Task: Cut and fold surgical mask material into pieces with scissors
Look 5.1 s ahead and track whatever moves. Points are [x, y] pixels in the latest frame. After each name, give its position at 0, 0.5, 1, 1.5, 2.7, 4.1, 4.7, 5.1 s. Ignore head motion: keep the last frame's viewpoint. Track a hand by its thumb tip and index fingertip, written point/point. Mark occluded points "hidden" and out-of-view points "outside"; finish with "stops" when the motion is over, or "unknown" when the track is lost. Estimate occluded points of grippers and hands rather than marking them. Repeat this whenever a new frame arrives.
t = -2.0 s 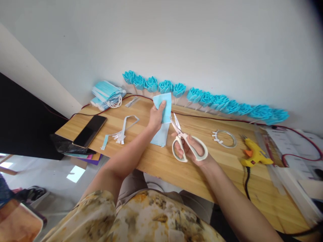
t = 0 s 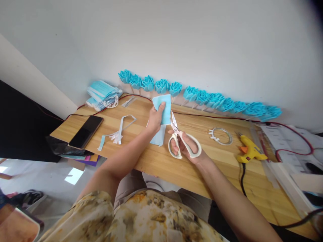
left hand: [165, 101]/[165, 106] [164, 103]/[165, 108] [166, 103]/[166, 110] [166, 105]/[167, 110] [168, 106]/[167, 113] [171, 106]/[168, 112] stops

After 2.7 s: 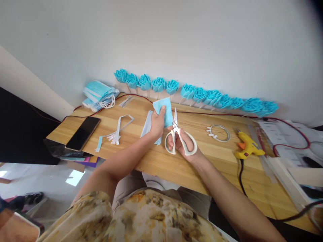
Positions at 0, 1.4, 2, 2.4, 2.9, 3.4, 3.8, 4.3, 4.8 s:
white-handled scissors: [178, 133] [178, 132] [178, 133] [178, 132] [179, 132] [179, 132] [179, 132] [184, 129] [186, 128]
folded blue mask piece: [165, 111] [164, 110] [162, 110] [162, 108] [163, 109] [164, 110] [164, 110] [169, 107] [171, 109]
left hand: [165, 105]/[165, 111] [168, 104]/[165, 111] [164, 104]/[163, 109] [166, 104]/[165, 108] [165, 104]/[166, 109] [166, 104]/[166, 110] [166, 104]/[166, 110] [173, 108]/[170, 103] [179, 117]/[174, 111]
right hand: [180, 128]/[169, 130] [184, 127]/[172, 131] [181, 127]/[170, 130] [181, 126]/[170, 130] [182, 127]/[171, 130] [182, 127]/[170, 128] [182, 126]/[172, 130] [188, 122]/[180, 129] [192, 122]/[180, 130]

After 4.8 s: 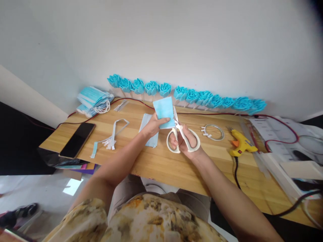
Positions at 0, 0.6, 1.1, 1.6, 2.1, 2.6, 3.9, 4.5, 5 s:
white-handled scissors: [180, 130] [180, 130] [180, 130] [180, 130] [180, 130] [174, 133] stops
left hand: [172, 118]/[168, 113] [173, 120]/[170, 114] [173, 120]/[171, 116] [174, 121]/[172, 116] [166, 109]/[167, 110] unknown
right hand: [184, 124]/[174, 131] [184, 125]/[170, 121] [183, 127]/[173, 115] [180, 126]/[176, 114] [179, 127]/[177, 114] [175, 130]/[167, 120] [178, 129]/[165, 129] [177, 129]/[165, 126] [177, 128]/[165, 126]

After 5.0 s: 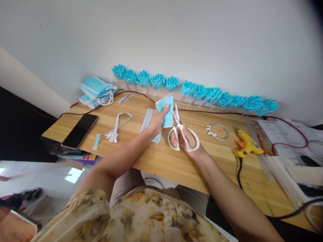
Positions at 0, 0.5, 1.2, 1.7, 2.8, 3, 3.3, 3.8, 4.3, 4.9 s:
white-handled scissors: [180, 129] [180, 129] [180, 129] [180, 129] [180, 129] [180, 129] [179, 131] [203, 117] [201, 119] [184, 131]
folded blue mask piece: [166, 111] [166, 111] [166, 112] [166, 112] [165, 111] [165, 111] [158, 106] [179, 126] [171, 115] [162, 107]
left hand: [171, 103]/[168, 109] [170, 104]/[168, 108] [171, 104]/[169, 108] [171, 104]/[169, 109] [169, 102]/[167, 106] [168, 102]/[167, 105] [162, 99]/[161, 104] [188, 122]/[184, 122] [179, 110]/[174, 114] [164, 99]/[165, 106]
right hand: [183, 125]/[170, 122] [184, 125]/[171, 121] [182, 125]/[173, 118] [179, 126]/[175, 115] [182, 124]/[174, 129] [181, 124]/[174, 128] [182, 126]/[172, 123] [188, 119]/[196, 107] [199, 116]/[191, 113] [185, 125]/[173, 128]

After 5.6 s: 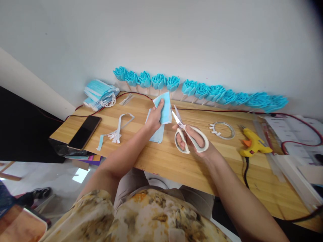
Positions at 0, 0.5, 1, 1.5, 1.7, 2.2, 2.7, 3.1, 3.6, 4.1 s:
left hand: [164, 97]/[165, 105] [163, 98]/[164, 106] [166, 99]/[166, 107] [167, 99]/[166, 107] [165, 98]/[166, 105] [165, 99]/[166, 106] [168, 100]/[170, 108] [168, 100]/[169, 107] [169, 101]/[170, 104] [171, 102]/[170, 104]

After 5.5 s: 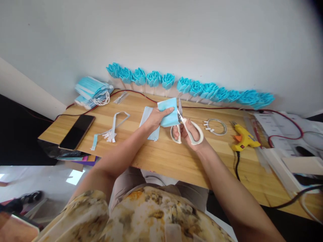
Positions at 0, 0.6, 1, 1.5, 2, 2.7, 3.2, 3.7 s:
left hand: [175, 108]/[171, 109] [174, 108]/[171, 107] [174, 108]/[170, 107] [170, 103]/[168, 105] [172, 104]/[169, 107] [172, 104]/[170, 105] [174, 107]/[171, 109] [176, 110]/[173, 111]
right hand: [187, 118]/[177, 129] [185, 120]/[178, 132] [184, 120]/[179, 133] [181, 121]/[178, 131] [184, 120]/[176, 131] [183, 120]/[178, 130] [183, 121]/[177, 130] [187, 119]/[178, 126]

